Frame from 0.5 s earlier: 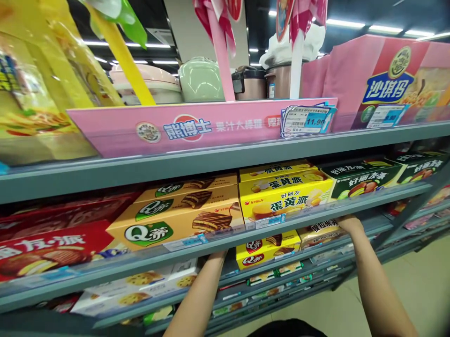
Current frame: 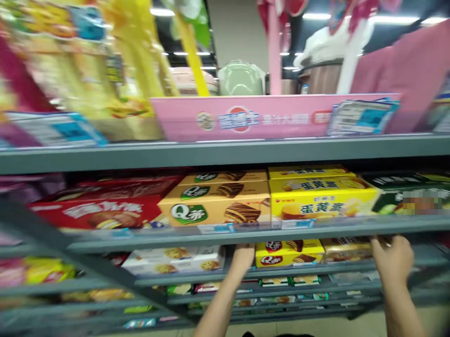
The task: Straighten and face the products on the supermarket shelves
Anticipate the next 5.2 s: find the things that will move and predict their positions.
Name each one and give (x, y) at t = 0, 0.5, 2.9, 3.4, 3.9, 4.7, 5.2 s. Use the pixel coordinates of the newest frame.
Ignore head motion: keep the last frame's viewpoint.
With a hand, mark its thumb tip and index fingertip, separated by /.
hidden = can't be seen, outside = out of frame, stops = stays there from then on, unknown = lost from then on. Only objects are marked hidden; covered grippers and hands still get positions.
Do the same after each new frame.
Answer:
dark brown Nabati wafer packet: hidden hidden (102, 264) (82, 271) (68, 273) (77, 271) (72, 270)
left hand: (258, 242)/(257, 233) (177, 289)/(185, 276) (98, 269)/(120, 240) (62, 285)/(85, 262) (32, 309)/(52, 258) outside (12, 278)/(34, 255)
right hand: (372, 236)/(385, 235) (253, 265)/(263, 241) unknown

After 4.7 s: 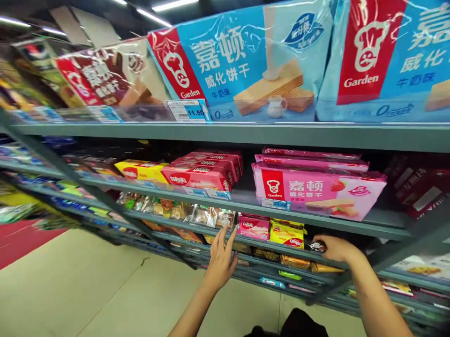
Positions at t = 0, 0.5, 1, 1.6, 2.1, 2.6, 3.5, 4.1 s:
yellow Nabati wafer packet: (287, 235) (287, 235) (287, 235) (287, 235) (287, 235) (279, 231) (304, 239) (290, 237)
left hand: (233, 252)/(237, 230) (282, 240)/(287, 224) (281, 237)/(287, 224) (247, 229)/(252, 218) (246, 229)/(251, 215) (246, 237)/(251, 225) (278, 228)/(283, 224) (279, 232)/(286, 227)

